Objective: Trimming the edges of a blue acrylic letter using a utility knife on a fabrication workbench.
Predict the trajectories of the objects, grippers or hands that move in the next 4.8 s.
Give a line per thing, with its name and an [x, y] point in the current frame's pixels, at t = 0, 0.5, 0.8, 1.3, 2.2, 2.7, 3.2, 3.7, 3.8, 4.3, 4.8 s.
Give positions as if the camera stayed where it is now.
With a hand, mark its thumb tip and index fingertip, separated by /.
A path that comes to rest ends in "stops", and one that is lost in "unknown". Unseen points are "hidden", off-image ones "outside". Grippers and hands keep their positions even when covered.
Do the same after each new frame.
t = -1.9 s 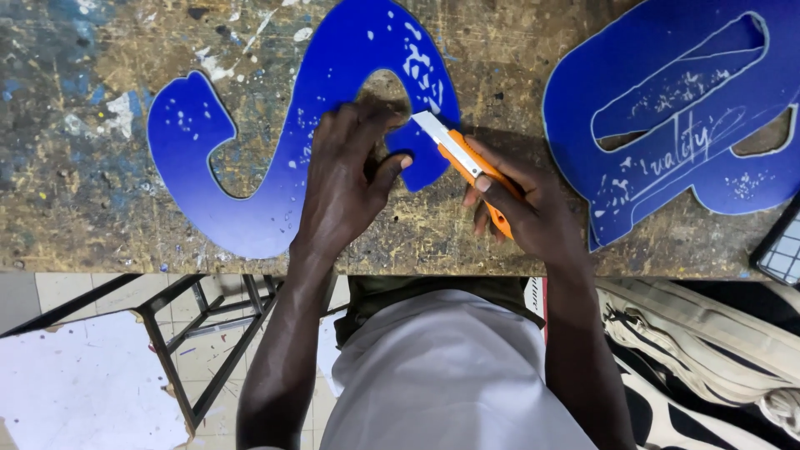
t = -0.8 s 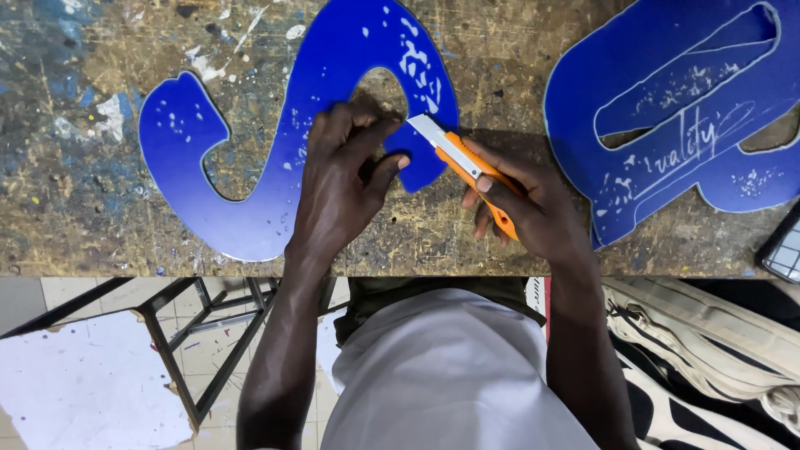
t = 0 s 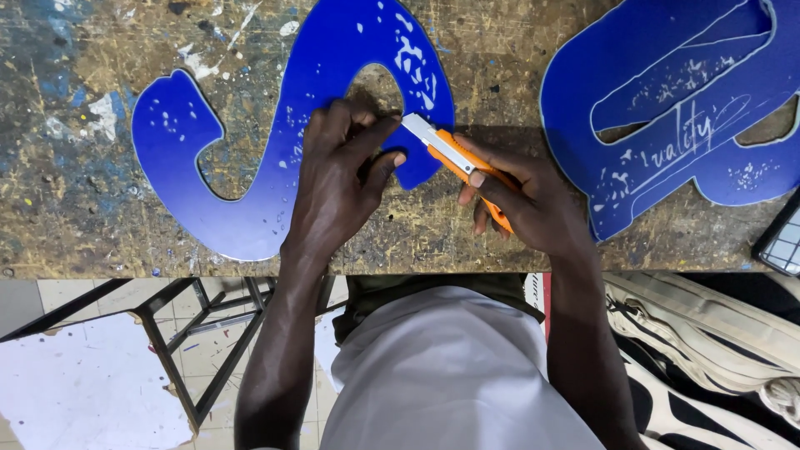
orange utility knife: [465, 165] [468, 166] [466, 166] [466, 165] [477, 157] [512, 143] [512, 143] [511, 142] [511, 143] [513, 142] [520, 139]
left hand: [404, 154]/[400, 126] [405, 155]/[399, 122] [407, 154]/[399, 125] [404, 155]/[403, 126] [405, 152]/[400, 114] [400, 139]/[408, 128] [400, 141]/[403, 131] [398, 140]/[405, 132] [399, 141]/[401, 135] [398, 141]/[407, 132] [396, 123]/[373, 120]
right hand: [478, 179]/[459, 138] [482, 178]/[464, 138] [481, 179]/[462, 137] [477, 177]/[460, 137] [495, 176]/[478, 127] [524, 172]/[514, 123] [525, 170]/[514, 123] [524, 169]/[515, 122] [522, 170]/[514, 121] [522, 170]/[516, 122] [524, 170]/[524, 121]

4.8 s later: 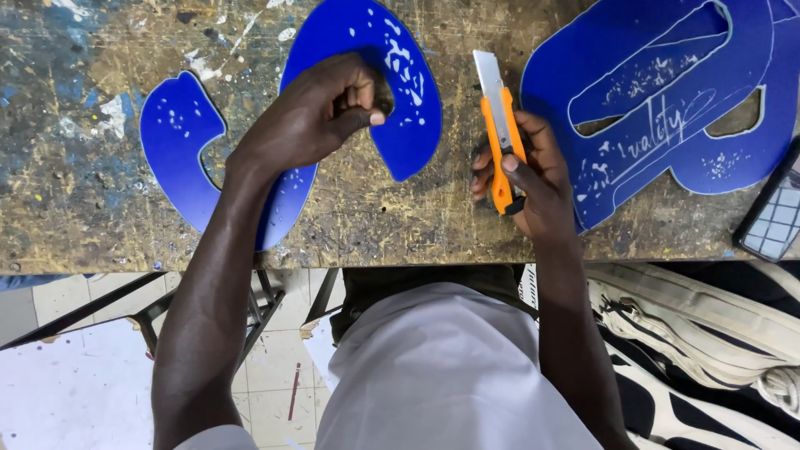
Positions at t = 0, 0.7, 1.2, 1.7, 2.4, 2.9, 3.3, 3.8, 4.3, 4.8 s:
blue acrylic letter S: [296, 131] [299, 143] [307, 166] stops
orange utility knife: [501, 132] [496, 185] [485, 201] [485, 202] [485, 201] [485, 201] [486, 200] [485, 196] [488, 181] [489, 180]
left hand: [385, 119]/[364, 115] [403, 180]/[411, 135] [411, 167]/[413, 137] [413, 169]/[413, 136] [411, 170]/[413, 136] [411, 171]/[412, 137] [412, 170]/[412, 138] [408, 167]/[412, 139] stops
right hand: [506, 160]/[504, 116] [483, 198]/[478, 148] [472, 215]/[439, 190] [472, 215]/[440, 189] [478, 219]/[440, 188] [478, 222]/[440, 189] [477, 219]/[439, 187] [467, 199]/[457, 175] [432, 169]/[430, 160] [434, 168]/[437, 166]

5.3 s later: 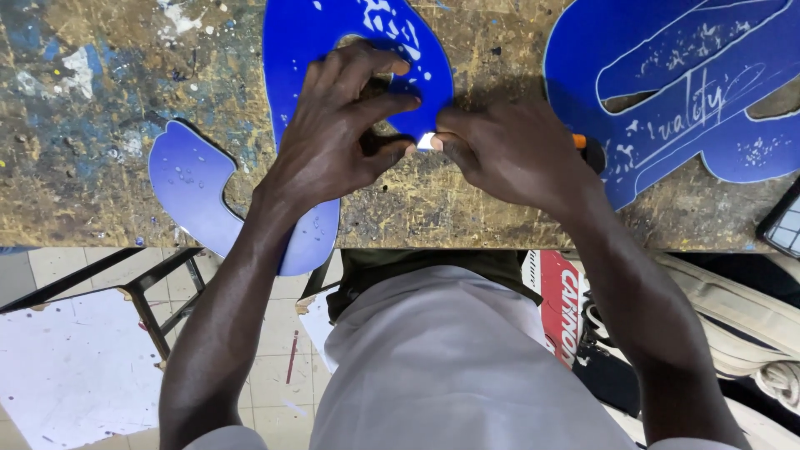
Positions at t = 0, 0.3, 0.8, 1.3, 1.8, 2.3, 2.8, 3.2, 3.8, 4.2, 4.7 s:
orange utility knife: [510, 148] [510, 145] [509, 149] [512, 144] [501, 142] [502, 149] [504, 153] [503, 156] [497, 139] [487, 133] [476, 129]
left hand: [415, 146]/[418, 108] [413, 146]/[418, 109] [417, 139]/[416, 108] [412, 144]/[414, 135] [405, 143]/[414, 142] [398, 146]/[415, 145] [397, 147]/[418, 151] [393, 152]/[420, 153] [387, 144]/[408, 138] [380, 130]/[387, 128] [359, 82]/[353, 87]
right hand: [449, 143]/[450, 137] [443, 140]/[455, 140] [443, 142]/[455, 143] [457, 132]/[458, 142] [486, 160]/[439, 144] [480, 161]/[441, 155] [481, 163]/[442, 159] [493, 166]/[437, 155] [476, 141]/[431, 141] [474, 138]/[422, 134] [464, 145]/[414, 129]

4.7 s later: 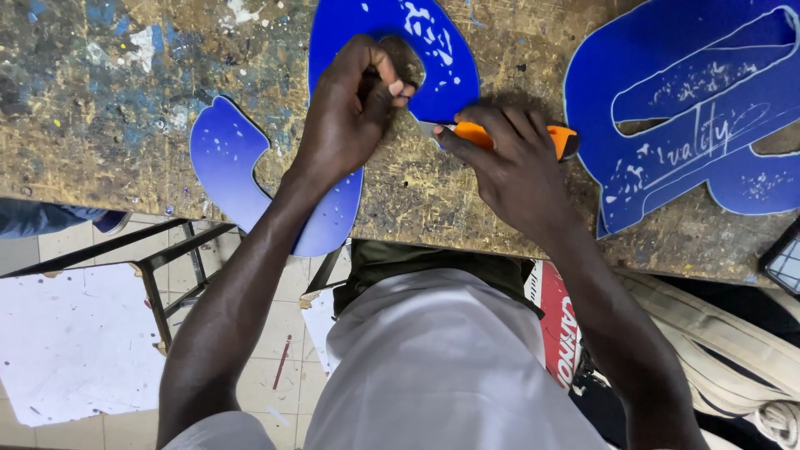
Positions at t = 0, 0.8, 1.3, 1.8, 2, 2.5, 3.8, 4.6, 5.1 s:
orange utility knife: [496, 136] [500, 137] [500, 136] [499, 134] [497, 134] [502, 138] [617, 156] [616, 152] [595, 157]
left hand: [395, 81]/[390, 84] [426, 28]/[422, 36] outside [396, 28]/[420, 28] [408, 5]/[425, 5] outside [546, 9]/[576, 5] [514, 11]/outside [461, 110]/[504, 51]
right hand: [484, 151]/[439, 131] [491, 159]/[441, 132] [494, 162]/[441, 134] [475, 150]/[437, 123] [475, 146]/[438, 119] [472, 149]/[440, 118] [600, 141]/[608, 109] [604, 140]/[610, 106] [577, 144]/[582, 112]

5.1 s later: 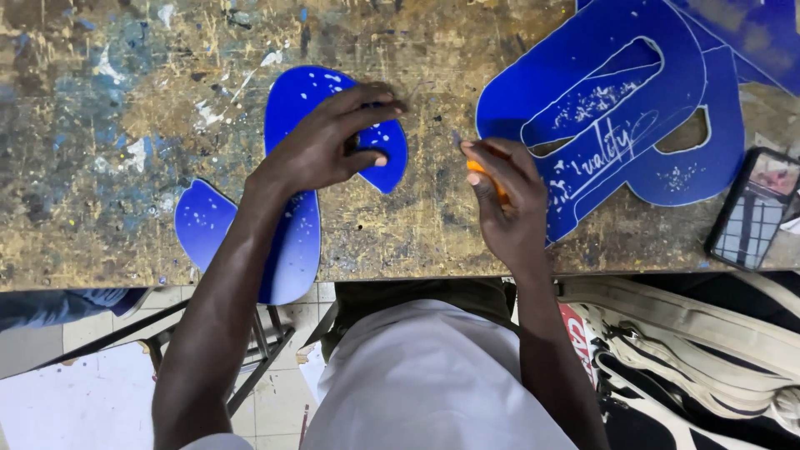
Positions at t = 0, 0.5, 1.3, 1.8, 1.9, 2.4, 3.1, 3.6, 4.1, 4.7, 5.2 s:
blue acrylic letter S: [291, 188] [326, 236] [335, 246] [332, 246] [332, 246] [331, 246] [330, 245] [329, 245] stops
orange utility knife: [488, 179] [427, 214] [410, 209] [409, 210] [409, 211] [408, 210] [405, 210] [413, 200] [429, 177] [443, 184] [441, 183]
left hand: [385, 161]/[404, 112] [370, 154]/[347, 110] [358, 156]/[364, 158] [353, 156]/[364, 158] [351, 154]/[363, 151] [349, 163]/[367, 154] [352, 180]/[382, 180] [354, 183]/[385, 162] [356, 176]/[380, 151] [374, 148]/[381, 150] [353, 123]/[356, 128]
right hand: [473, 171]/[465, 147] [423, 209]/[399, 179] [388, 206]/[384, 192] [387, 208]/[384, 191] [391, 209]/[384, 189] [389, 208]/[382, 185] [390, 201]/[385, 182] [401, 193]/[387, 167] [439, 179]/[401, 151] [445, 191]/[406, 168] [434, 188]/[402, 168]

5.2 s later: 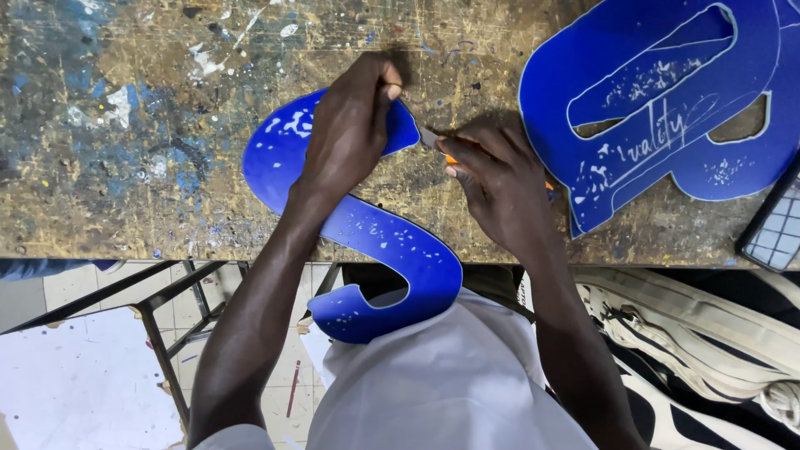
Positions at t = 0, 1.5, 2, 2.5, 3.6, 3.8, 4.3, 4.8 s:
blue acrylic letter S: [350, 220] [358, 218] [311, 216] [291, 204] stops
orange utility knife: [482, 164] [438, 217] [468, 202] [477, 189] [476, 188] [477, 188] [475, 184] [481, 174]
left hand: [390, 85]/[394, 92] [382, 67]/[387, 38] [375, 89]/[385, 56] [392, 140]/[399, 132] [395, 164]/[402, 159] [390, 162]/[405, 167] [388, 162]/[406, 163] [392, 161]/[414, 135]
right hand: [472, 168]/[440, 143] [406, 221]/[382, 189] [477, 213]/[435, 170] [463, 213]/[419, 176] [463, 206]/[420, 171] [463, 205]/[420, 169] [468, 200]/[422, 165] [486, 180]/[447, 140]

